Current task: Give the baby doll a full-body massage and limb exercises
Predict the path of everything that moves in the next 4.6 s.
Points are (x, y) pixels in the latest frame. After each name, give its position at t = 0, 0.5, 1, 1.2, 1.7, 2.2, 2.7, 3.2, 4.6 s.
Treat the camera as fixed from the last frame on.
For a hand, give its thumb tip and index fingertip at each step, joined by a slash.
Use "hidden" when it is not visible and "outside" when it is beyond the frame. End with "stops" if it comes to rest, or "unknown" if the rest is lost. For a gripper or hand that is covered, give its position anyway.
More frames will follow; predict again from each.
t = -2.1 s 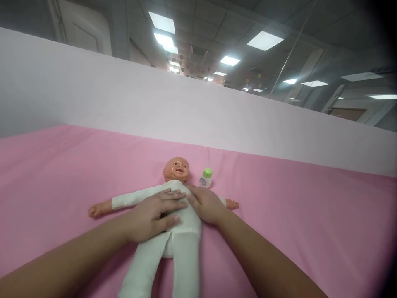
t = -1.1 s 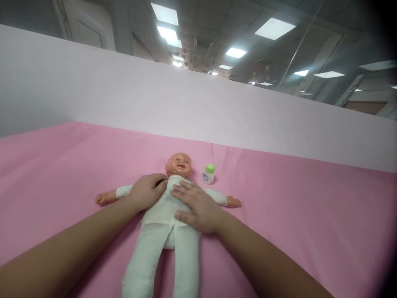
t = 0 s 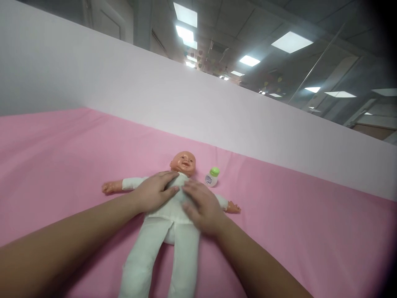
left hand: (179, 187)/(180, 174) (175, 181)/(178, 174) (150, 186)/(148, 176) (140, 179)/(131, 178) (135, 173)/(131, 159) (131, 168)/(130, 164) (131, 168)/(130, 165) unknown
right hand: (184, 206)/(181, 189) (178, 216)/(177, 185) (208, 200)/(210, 191) (222, 205)/(224, 203) (227, 199)/(229, 194) (234, 188)/(235, 188) (234, 190)/(233, 188) (234, 187)/(235, 187) (231, 194)/(231, 192)

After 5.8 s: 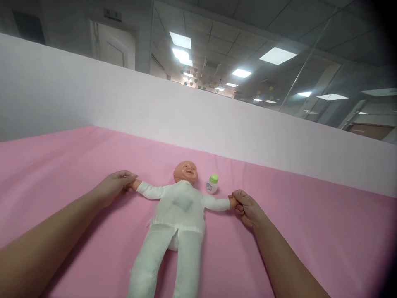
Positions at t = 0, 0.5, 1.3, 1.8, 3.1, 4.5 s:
left hand: (138, 177)/(135, 179) (138, 181)/(136, 176) (131, 180)/(132, 177) (136, 175)/(130, 179) (145, 185)/(146, 178) (148, 180)/(141, 185)
right hand: (233, 192)/(234, 197) (231, 199)/(232, 194) (237, 198)/(236, 192) (237, 194)/(238, 198) (237, 186)/(230, 189) (223, 196)/(228, 190)

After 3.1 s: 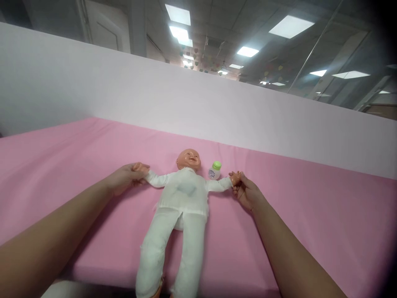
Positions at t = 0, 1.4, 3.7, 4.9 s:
right hand: (239, 172)/(232, 175) (225, 182)/(230, 176) stops

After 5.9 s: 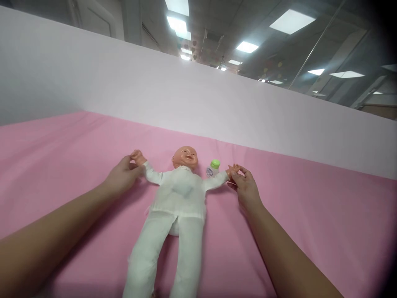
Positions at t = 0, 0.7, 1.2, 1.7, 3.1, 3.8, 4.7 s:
left hand: (147, 167)/(141, 160) (165, 190)/(170, 180) unknown
right hand: (232, 170)/(236, 165) (200, 201)/(193, 191) (229, 172)/(236, 164) (220, 179)/(230, 164) (225, 176)/(236, 170) (225, 179)/(235, 175) (199, 188)/(193, 177)

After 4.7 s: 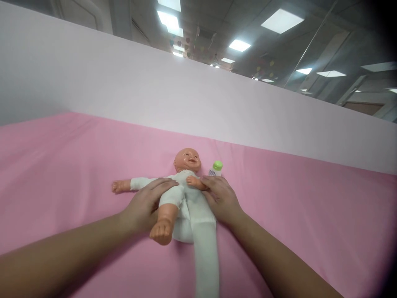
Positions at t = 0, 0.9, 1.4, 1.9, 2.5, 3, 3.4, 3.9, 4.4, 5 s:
left hand: (173, 203)/(180, 183) (167, 207)/(183, 193) (170, 201)/(182, 190) (178, 252)/(196, 242) (169, 199)/(179, 191) (172, 258)/(194, 244) (172, 201)/(183, 193) (176, 229)/(191, 218) (172, 209)/(187, 201) (174, 217)/(189, 207)
right hand: (205, 191)/(198, 180) (225, 176)/(232, 172) (209, 186)/(211, 178) (228, 179)/(232, 178) (206, 189)/(202, 176) (228, 179)/(231, 175) (216, 182)/(215, 170) (223, 178)/(227, 164) (226, 176)/(233, 169) (225, 174)/(231, 163)

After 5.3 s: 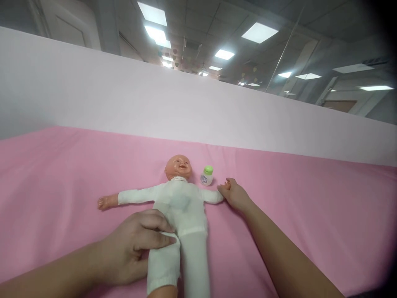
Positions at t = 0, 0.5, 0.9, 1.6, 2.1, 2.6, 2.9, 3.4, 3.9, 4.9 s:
left hand: (166, 258)/(184, 247) (159, 209)/(166, 205) (167, 265)/(178, 261) (159, 209)/(164, 211) (160, 260)/(164, 260) outside/(166, 279) (162, 210)/(162, 201) (161, 199)/(156, 185) (159, 201)/(148, 179) (159, 200)/(145, 179)
right hand: (219, 183)/(226, 177) (196, 200)/(190, 188) (220, 180)/(223, 173) (196, 200)/(190, 188) (221, 182)/(231, 172) (213, 189)/(215, 174) (189, 217)/(186, 203) (199, 234)/(182, 213) (195, 266)/(184, 261) outside

